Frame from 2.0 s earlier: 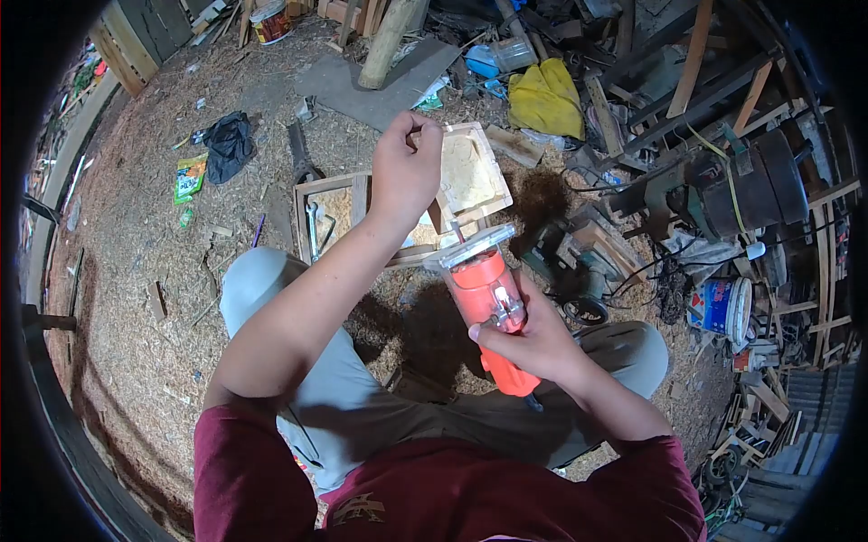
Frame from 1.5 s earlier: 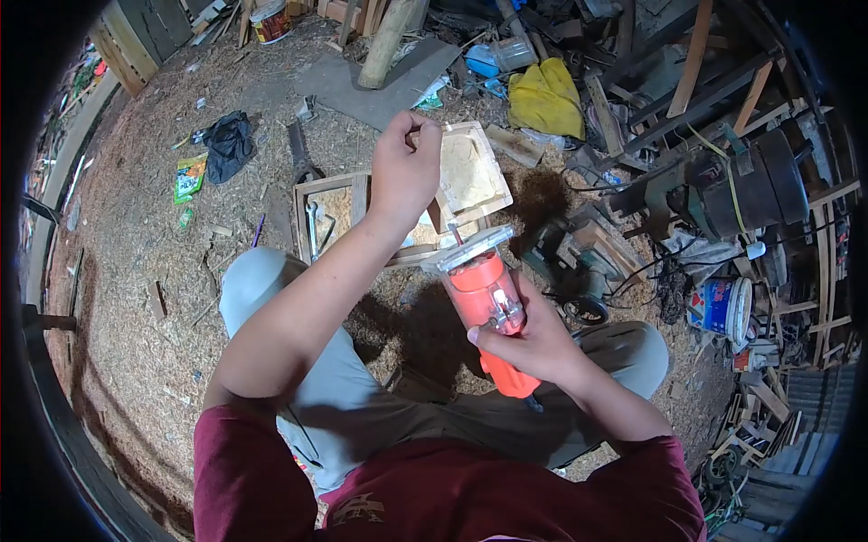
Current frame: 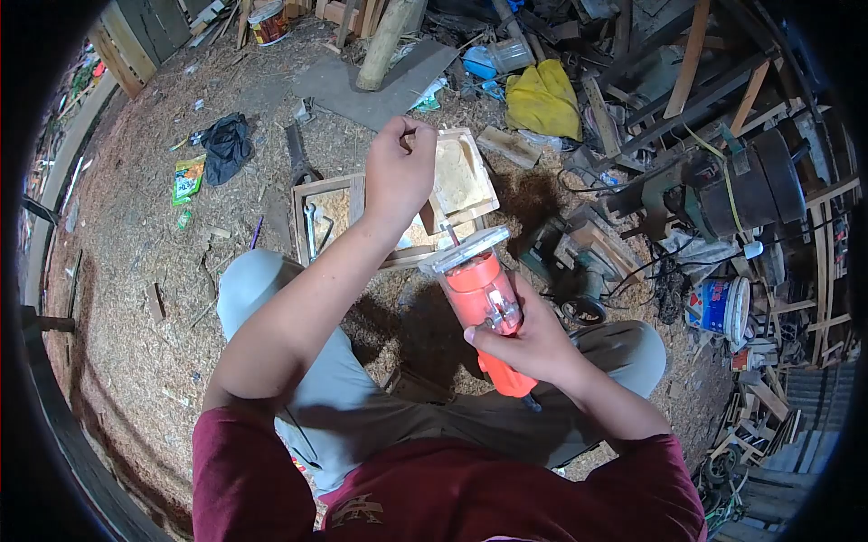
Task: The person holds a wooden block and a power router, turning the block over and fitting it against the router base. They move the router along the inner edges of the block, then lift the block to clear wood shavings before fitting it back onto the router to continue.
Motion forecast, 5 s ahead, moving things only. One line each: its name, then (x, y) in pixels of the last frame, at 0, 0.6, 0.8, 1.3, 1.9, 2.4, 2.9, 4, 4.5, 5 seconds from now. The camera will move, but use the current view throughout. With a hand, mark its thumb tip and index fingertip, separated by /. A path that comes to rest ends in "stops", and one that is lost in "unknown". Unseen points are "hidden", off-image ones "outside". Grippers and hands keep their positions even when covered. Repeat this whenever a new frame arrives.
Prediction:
orange trim router: (488, 308) (496, 304) (508, 300) (506, 309) (509, 304) (509, 306) (510, 307) (513, 303) (507, 300) (505, 300)
square recessed wooden block: (452, 180) (443, 171) (430, 157) (412, 158) (413, 142) (414, 147) (424, 129) (423, 155) (422, 161) (420, 164)
left hand: (429, 130)/(429, 137) (412, 122)/(416, 125) (381, 131)/(398, 131) (361, 144)/(379, 145) (373, 137)/(395, 140) (376, 144)/(391, 146) (409, 143)/(399, 123) (373, 134)/(407, 129) (371, 132)/(382, 114) (369, 139)/(379, 120)
right hand: (469, 336)/(477, 289) (473, 329)/(487, 285) (486, 319)/(500, 271) (485, 330)/(499, 285) (489, 323)/(501, 279) (489, 330)/(502, 285) (490, 331)/(501, 278) (491, 325)/(509, 272) (486, 323)/(504, 276) (483, 323)/(503, 276)

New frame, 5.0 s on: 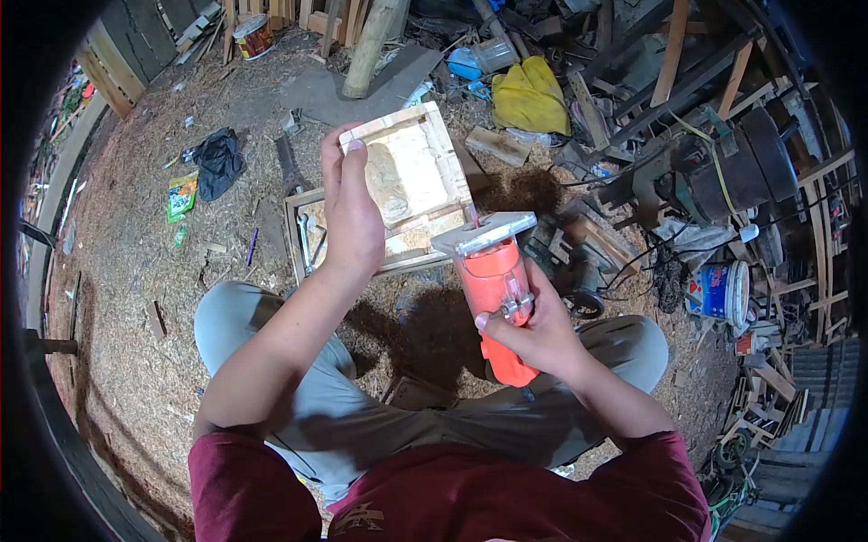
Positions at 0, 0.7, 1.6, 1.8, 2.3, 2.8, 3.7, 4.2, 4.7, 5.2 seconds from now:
orange trim router: (498, 297) (498, 296) (498, 297) (498, 296) (496, 296) (497, 296) (500, 293) (499, 294) (495, 304) (518, 281)
square recessed wooden block: (406, 167) (408, 168) (408, 168) (409, 169) (408, 170) (407, 170) (404, 169) (398, 176) (395, 226) (394, 228)
right hand: (477, 321)/(495, 273) (476, 321)/(493, 274) (477, 325)/(488, 269) (477, 324)/(489, 269) (474, 322)/(490, 278) (475, 321)/(489, 278) (480, 317)/(491, 267) (478, 312)/(493, 271) (474, 309)/(484, 282) (516, 255)/(507, 267)

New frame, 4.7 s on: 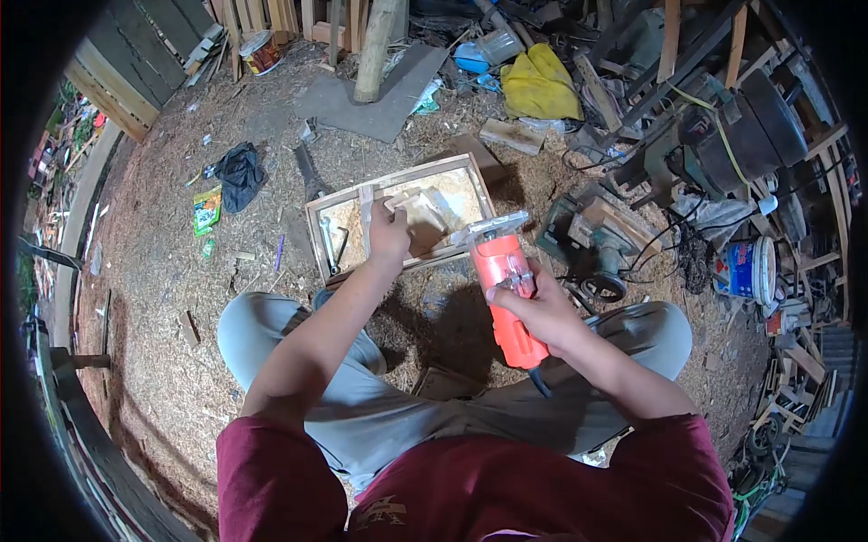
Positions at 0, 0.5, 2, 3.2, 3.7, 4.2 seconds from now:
orange trim router: (509, 289) (531, 265) (530, 259) (514, 268) (505, 267) (507, 247)
left hand: (403, 206)/(395, 200) (476, 242)/(464, 215) (500, 319)/(520, 276) (493, 338)/(508, 284) (380, 301)/(387, 250) (449, 218)/(440, 220)
right hand: (487, 294)/(498, 268) (526, 240)/(520, 253) (530, 229)/(515, 240) (513, 245)/(501, 255) (496, 243)/(497, 256) (485, 242)/(500, 230)

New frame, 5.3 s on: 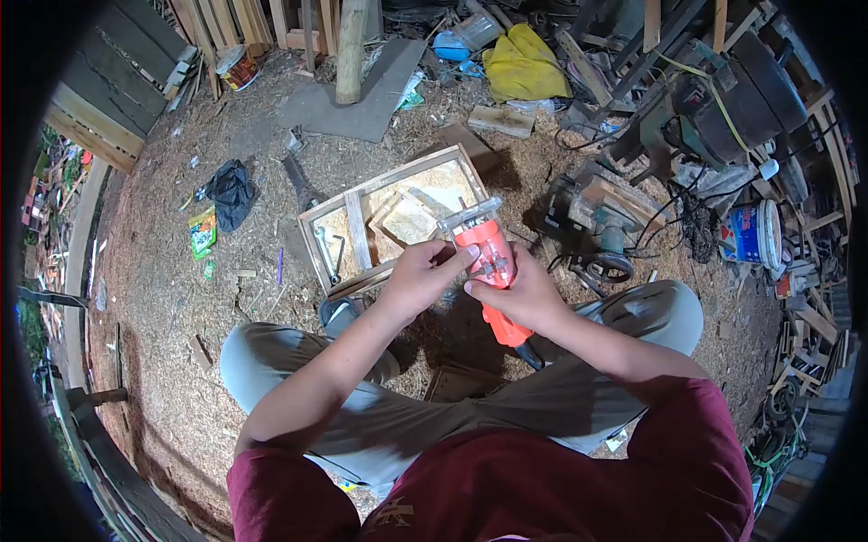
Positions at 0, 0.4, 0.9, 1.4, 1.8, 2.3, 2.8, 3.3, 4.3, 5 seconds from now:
orange trim router: (491, 271) (498, 269) (513, 255) (523, 232) (527, 227) (525, 231) (526, 242) (527, 255) (488, 295) (489, 308)
left hand: (472, 252)/(467, 265) (425, 227)/(421, 233) (458, 263)/(449, 250) (506, 310)/(499, 248) (504, 301)/(503, 236) (504, 304)/(497, 238) (499, 307)/(492, 250) (460, 272)/(458, 245) (414, 258)/(392, 194) (414, 267)/(389, 208)
right hand: (470, 288)/(489, 259) (477, 276)/(487, 257) (500, 242)/(500, 245) (520, 204)/(506, 216) (529, 191)/(513, 209) (526, 198)/(510, 216) (525, 212)/(511, 224) (520, 235)/(514, 247) (468, 301)/(478, 284) (469, 312)/(481, 297)

